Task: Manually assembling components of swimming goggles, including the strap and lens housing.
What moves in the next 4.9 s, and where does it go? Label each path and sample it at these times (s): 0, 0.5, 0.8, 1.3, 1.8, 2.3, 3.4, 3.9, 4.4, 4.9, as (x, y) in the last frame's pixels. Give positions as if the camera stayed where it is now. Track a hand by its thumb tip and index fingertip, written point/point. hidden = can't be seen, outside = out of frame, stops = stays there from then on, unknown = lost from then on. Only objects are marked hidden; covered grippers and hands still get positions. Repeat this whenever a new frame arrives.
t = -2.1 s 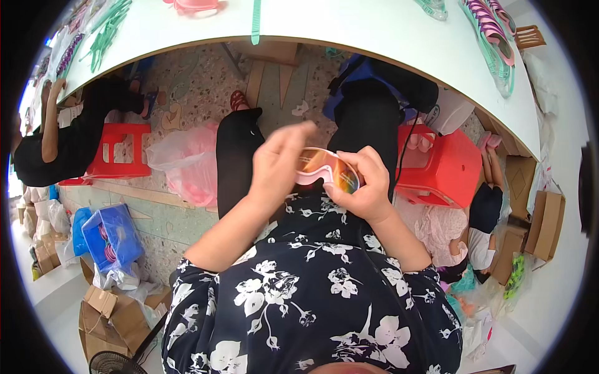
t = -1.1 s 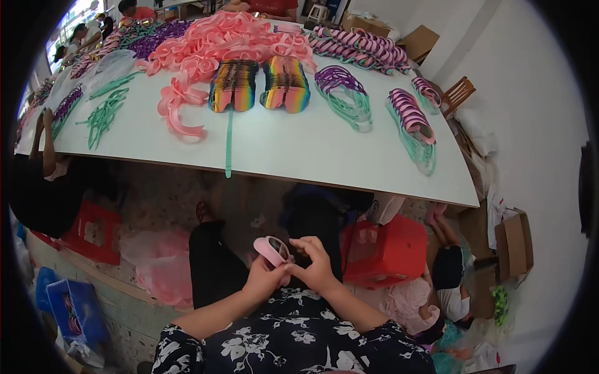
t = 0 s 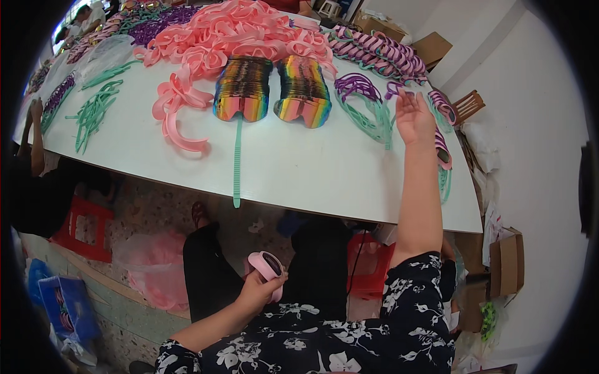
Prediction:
pink goggle body with mirrored lens: (268, 270) (286, 279) (291, 289) (284, 289) (287, 267) (319, 285) (321, 293) (321, 294) (322, 295) (329, 292)
purple goggle frame with green strap: (395, 91) (329, 266) (297, 286) (294, 286) (287, 267) (323, 284) (322, 290) (323, 291) (323, 293) (330, 289)
left hand: (284, 277)/(283, 272) (303, 293)/(303, 280) (306, 302)/(308, 290) (298, 297)/(296, 282) (291, 290)/(291, 278) (329, 281)/(318, 259) (321, 293)/(320, 270) (314, 286)/(315, 282) (316, 283)/(315, 283) (323, 282)/(321, 283)
right hand: (419, 92)/(408, 91) (352, 281)/(358, 275) (315, 295)/(315, 283) (307, 297)/(304, 283) (314, 275)/(317, 270) (325, 271)/(322, 264) (330, 289)/(327, 277) (327, 288)/(325, 277) (333, 287)/(329, 278) (338, 280)/(334, 279)

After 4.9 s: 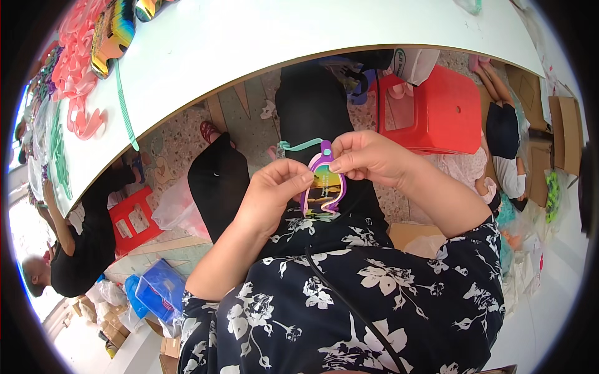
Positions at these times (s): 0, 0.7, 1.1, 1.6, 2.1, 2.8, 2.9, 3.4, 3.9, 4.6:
pink goggle body with mirrored lens: (324, 186) (314, 179) (319, 180) (318, 185) (301, 185) (327, 203) (328, 204) (331, 204) (328, 196) (317, 193)
purple goggle frame with green strap: (324, 182) (314, 175) (319, 175) (319, 182) (301, 185) (326, 199) (328, 200) (330, 199) (327, 192) (316, 190)
left hand: (309, 175)/(310, 174) (307, 195)/(295, 194) (313, 190)/(297, 189) (312, 185)/(300, 173) (267, 173)/(270, 164) (314, 186)/(311, 182) (320, 191)/(315, 186) (324, 190)/(320, 186) (320, 176)/(312, 177) (309, 195)/(300, 193)
right hand: (331, 166)/(330, 162) (320, 196)/(333, 174) (327, 191)/(336, 172) (337, 178)/(306, 156) (302, 215)/(320, 169) (330, 185)/(332, 176) (335, 191)/(333, 180) (338, 197)/(323, 185) (331, 186)/(333, 168) (320, 200)/(320, 166)

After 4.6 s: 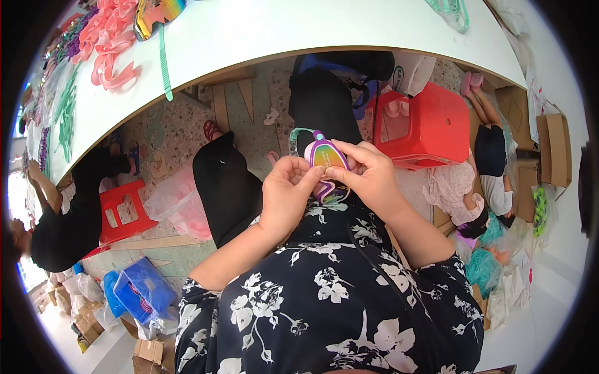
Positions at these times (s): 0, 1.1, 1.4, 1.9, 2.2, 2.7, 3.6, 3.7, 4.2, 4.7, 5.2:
pink goggle body with mirrored lens: (328, 168) (299, 176) (300, 185) (303, 188) (306, 188) (308, 186) (310, 182) (310, 179) (317, 191) (318, 187) (314, 182)
purple goggle frame with green strap: (327, 165) (299, 176) (300, 185) (303, 189) (305, 188) (307, 186) (306, 181) (307, 179) (316, 189) (318, 187) (311, 183)
left hand: (320, 169)/(311, 169) (295, 181)/(282, 162) (297, 194)/(281, 169) (297, 211)/(286, 186) (296, 210)/(287, 199) (300, 200)/(292, 174) (298, 173)/(296, 168) (299, 176)/(295, 170) (307, 198)/(306, 175) (304, 186)/(300, 170) (301, 184)/(298, 170)
right hand: (330, 174)/(332, 144) (317, 192)/(316, 180) (315, 201)/(314, 169) (312, 205)/(315, 182) (311, 204)/(314, 184) (315, 201)/(312, 175) (309, 196)/(306, 169) (308, 196)/(304, 169) (316, 189)/(314, 175) (313, 187)/(306, 172) (312, 197)/(310, 169)

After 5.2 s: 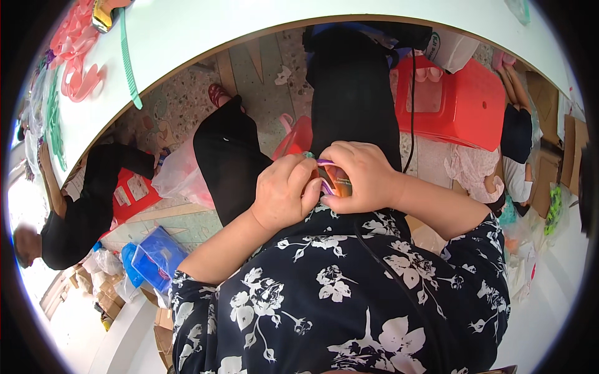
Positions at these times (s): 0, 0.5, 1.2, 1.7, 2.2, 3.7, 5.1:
pink goggle body with mirrored lens: (331, 179) (331, 175) (321, 194) (323, 187) (327, 175) hidden hidden
purple goggle frame with green strap: (328, 180) (327, 175) (321, 194) (321, 187) (326, 176) hidden hidden
left hand: (316, 181)/(313, 165) (315, 164)/(316, 158) (314, 220)/(307, 175) (317, 203)/(306, 170) (322, 188)/(313, 158) (299, 155)/(292, 119) (287, 156)/(283, 145)
right hand: (329, 196)/(328, 163) (328, 186)/(332, 160) (341, 216)/(332, 171) (329, 198)/(331, 163) (327, 183)/(335, 154) unknown

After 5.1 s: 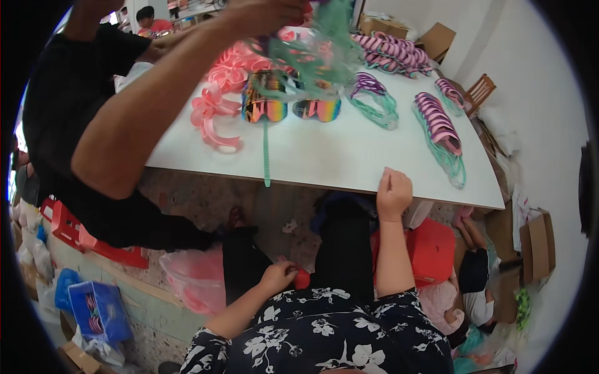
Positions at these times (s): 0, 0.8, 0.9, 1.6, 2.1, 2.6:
rainbow mirrored lens: (264, 111) (264, 111) (264, 111) (264, 111) (263, 110) (300, 218)
pink silicone goggle gasket: (221, 140) (221, 140) (221, 140) (221, 140) (235, 130) (261, 217)
left hand: (296, 274)/(294, 266) (300, 269)/(296, 262) (301, 269)/(297, 262) (246, 181)/(247, 169) (238, 135)/(235, 134) (270, 194)/(272, 201)
right hand: (386, 174)/(387, 170) (385, 178)/(386, 177) (386, 177)/(387, 176) (277, 117)/(275, 104) (274, 113)/(271, 99) (304, 215)/(286, 193)

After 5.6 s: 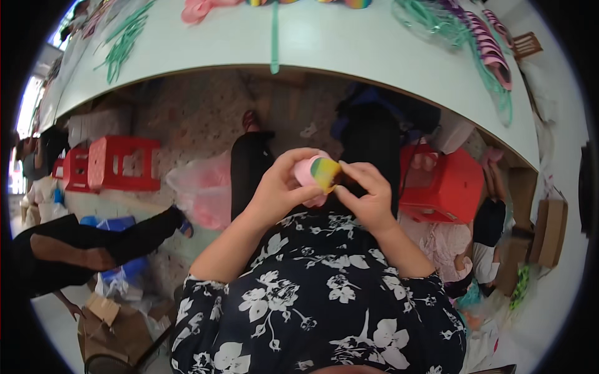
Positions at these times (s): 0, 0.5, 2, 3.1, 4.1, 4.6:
rainbow mirrored lens: (327, 174) (322, 178) (316, 190) (319, 172) (309, 167) (323, 176)
pink silicone goggle gasket: (309, 175) (304, 178) (309, 193) (311, 181) (313, 182) hidden
left hand: (321, 189)/(316, 154) (321, 202)/(321, 157) (309, 213)/(316, 171) (317, 188)/(316, 160) (310, 182)/(309, 159) (325, 189)/(315, 168)
right hand: (337, 189)/(341, 164) (333, 191)/(337, 169) (340, 184)/(332, 180) (330, 191)/(326, 161) (327, 192)/(326, 167) (332, 195)/(328, 169)

